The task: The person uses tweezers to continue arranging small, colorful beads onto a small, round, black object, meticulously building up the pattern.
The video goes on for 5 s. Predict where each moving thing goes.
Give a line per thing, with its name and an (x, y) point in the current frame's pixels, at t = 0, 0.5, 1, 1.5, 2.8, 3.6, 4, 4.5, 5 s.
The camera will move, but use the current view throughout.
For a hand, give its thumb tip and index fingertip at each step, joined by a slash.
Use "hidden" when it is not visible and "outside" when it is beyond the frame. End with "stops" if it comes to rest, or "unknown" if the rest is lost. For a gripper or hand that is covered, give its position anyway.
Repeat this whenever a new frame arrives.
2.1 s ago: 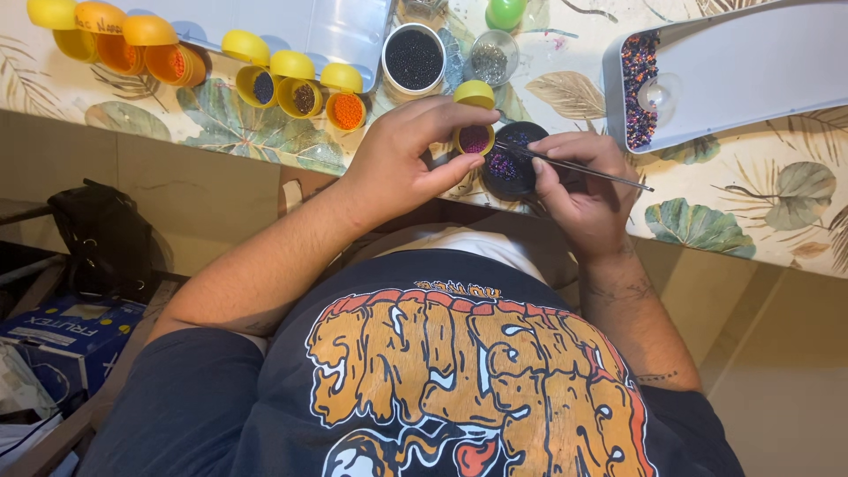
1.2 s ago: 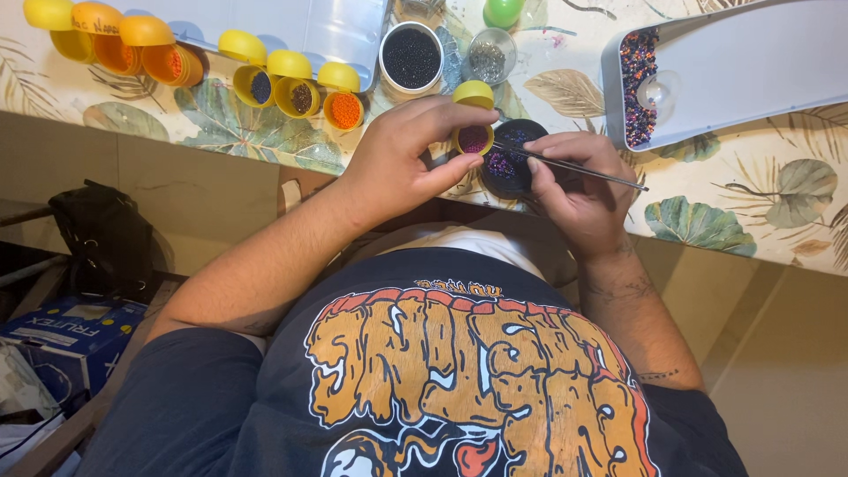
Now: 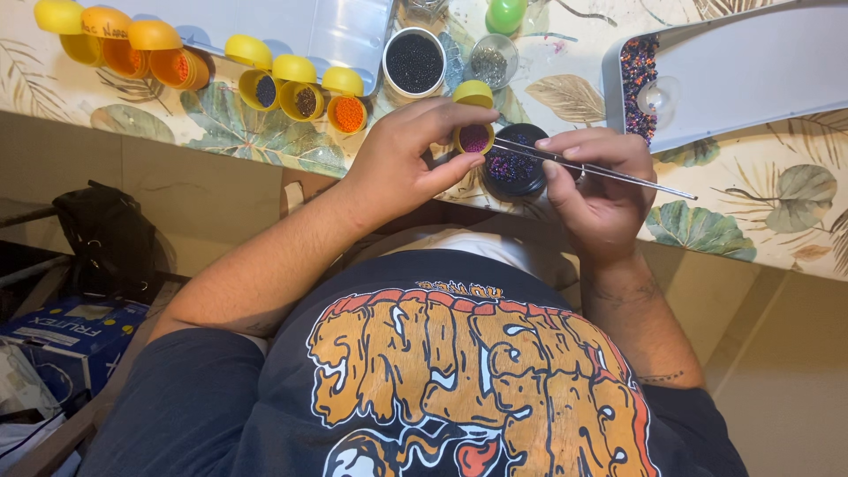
long metal tweezers: (594, 170) (574, 167) (570, 167) (593, 167) (582, 175) (583, 171) (605, 172) (591, 169) (576, 173)
left hand: (490, 151)/(500, 107) (489, 152)/(499, 107) (489, 152)/(499, 107) (489, 152)/(501, 105) (471, 147)/(485, 110) (476, 153)/(488, 116) stops
right hand: (545, 159)/(574, 158) (533, 156)/(552, 157) (528, 156)/(546, 157) (543, 155)/(571, 153) (543, 167)/(557, 165) (546, 163)/(560, 160) (560, 157)/(589, 157) (551, 161)/(567, 158) (539, 167)/(551, 164)

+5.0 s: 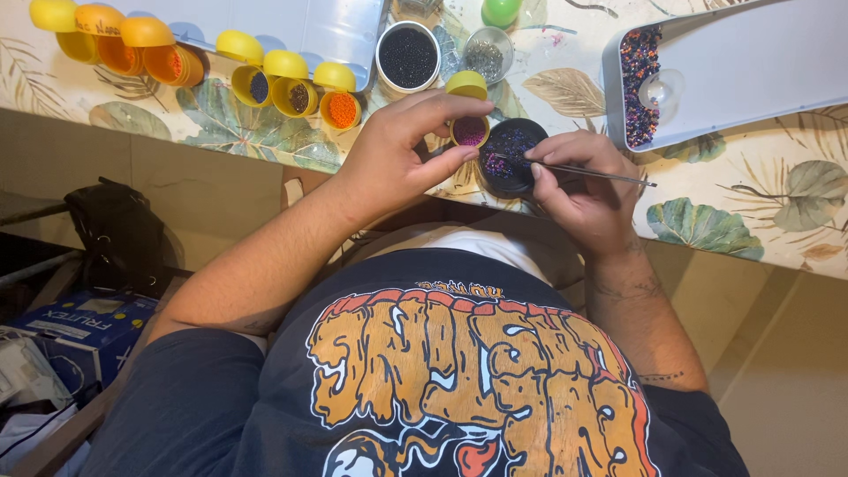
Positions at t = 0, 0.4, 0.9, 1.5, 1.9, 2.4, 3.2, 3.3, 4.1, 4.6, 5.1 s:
long metal tweezers: (575, 170) (573, 169) (602, 168) (576, 173) (567, 171) (593, 164) (592, 164) (583, 164) (585, 163) (595, 160) (577, 165)
right hand: (537, 164)/(550, 160) (534, 164)/(548, 159) (545, 158)/(574, 155) (533, 162)/(553, 164) (528, 164)/(542, 162) (550, 157)/(568, 154) (549, 157)/(567, 154) (541, 160)/(558, 156) (542, 159)/(557, 154) (539, 155)/(569, 144) (530, 159)/(549, 158)

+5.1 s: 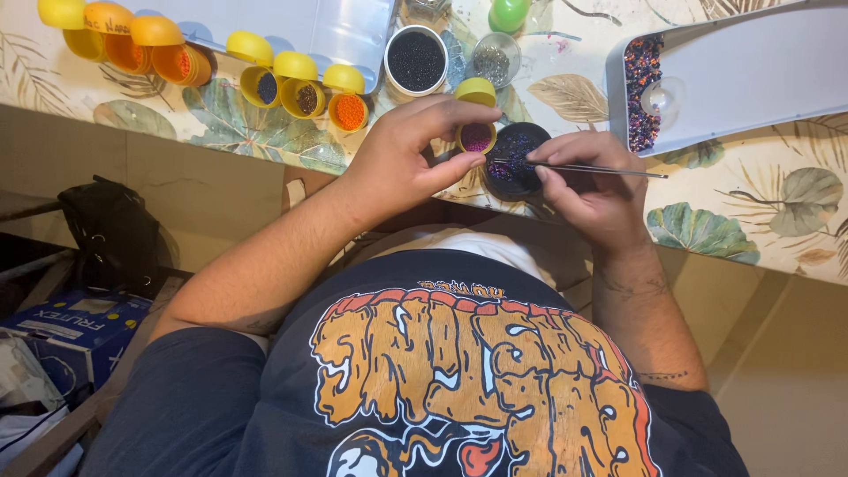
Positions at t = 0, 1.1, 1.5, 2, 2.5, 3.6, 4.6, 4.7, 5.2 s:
long metal tweezers: (580, 168) (605, 154) (595, 167) (577, 177) (577, 182) (571, 179) (613, 161) (604, 161) (570, 171)
right hand: (534, 162)/(553, 161) (546, 151)/(572, 145) (541, 166)/(562, 164) (530, 171)/(548, 170) (530, 172)/(545, 172) (525, 171)/(536, 173) (554, 151)/(584, 149) (548, 154)/(574, 154) (527, 170)/(543, 166)

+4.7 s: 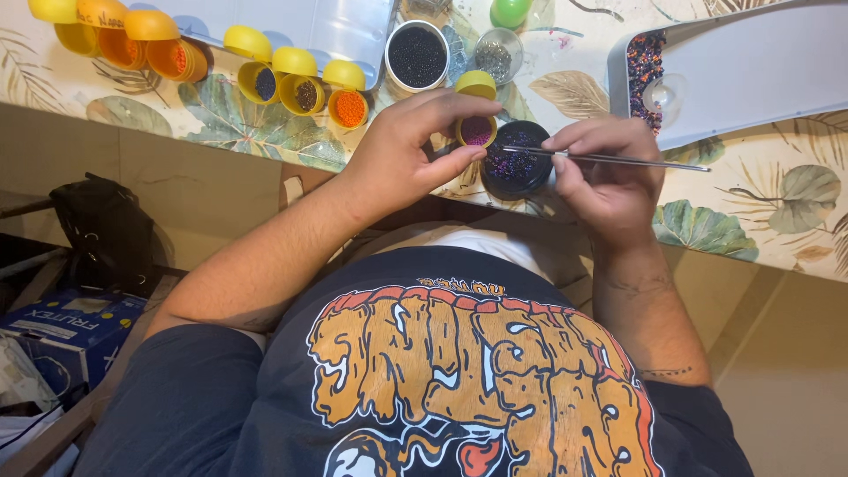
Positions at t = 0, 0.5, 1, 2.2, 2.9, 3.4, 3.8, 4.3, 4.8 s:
long metal tweezers: (606, 159) (571, 169) (570, 166) (608, 160) (585, 168) (580, 170) (580, 170) (607, 157) (582, 171)
right hand: (550, 152)/(575, 152) (528, 168)/(544, 164) (526, 166)/(540, 161) (554, 151)/(582, 148) (542, 164)/(561, 161) (537, 165)/(553, 163) (540, 165)/(555, 163) (554, 150)/(581, 143) (544, 165)/(558, 162)

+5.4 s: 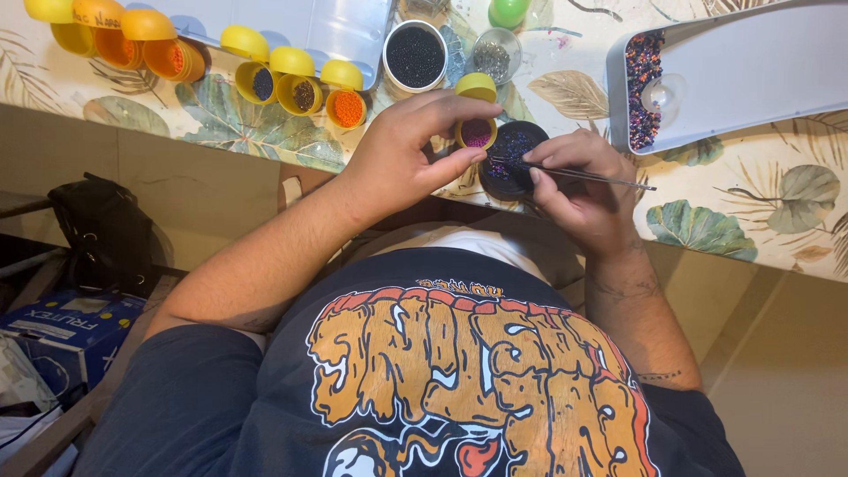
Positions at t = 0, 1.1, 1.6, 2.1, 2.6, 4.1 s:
long metal tweezers: (574, 174) (597, 178) (569, 186) (624, 169) (607, 164) (595, 168)
right hand: (533, 168)/(545, 165) (549, 165)/(570, 167) (526, 178)/(542, 177) (575, 155)/(600, 159) (553, 157)/(580, 151) (546, 159)/(564, 162)

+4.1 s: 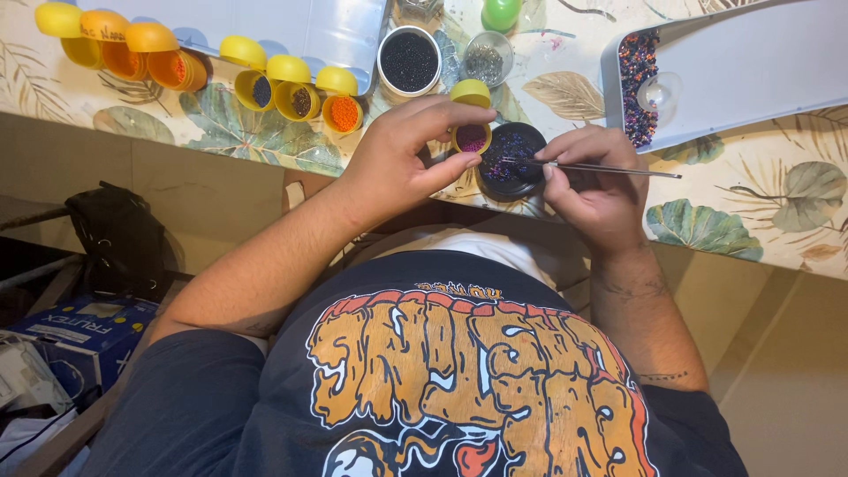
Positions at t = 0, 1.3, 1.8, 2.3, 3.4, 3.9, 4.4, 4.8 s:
long metal tweezers: (591, 167) (581, 173) (600, 170) (592, 166) (582, 168) (573, 170) (556, 174) (551, 174)

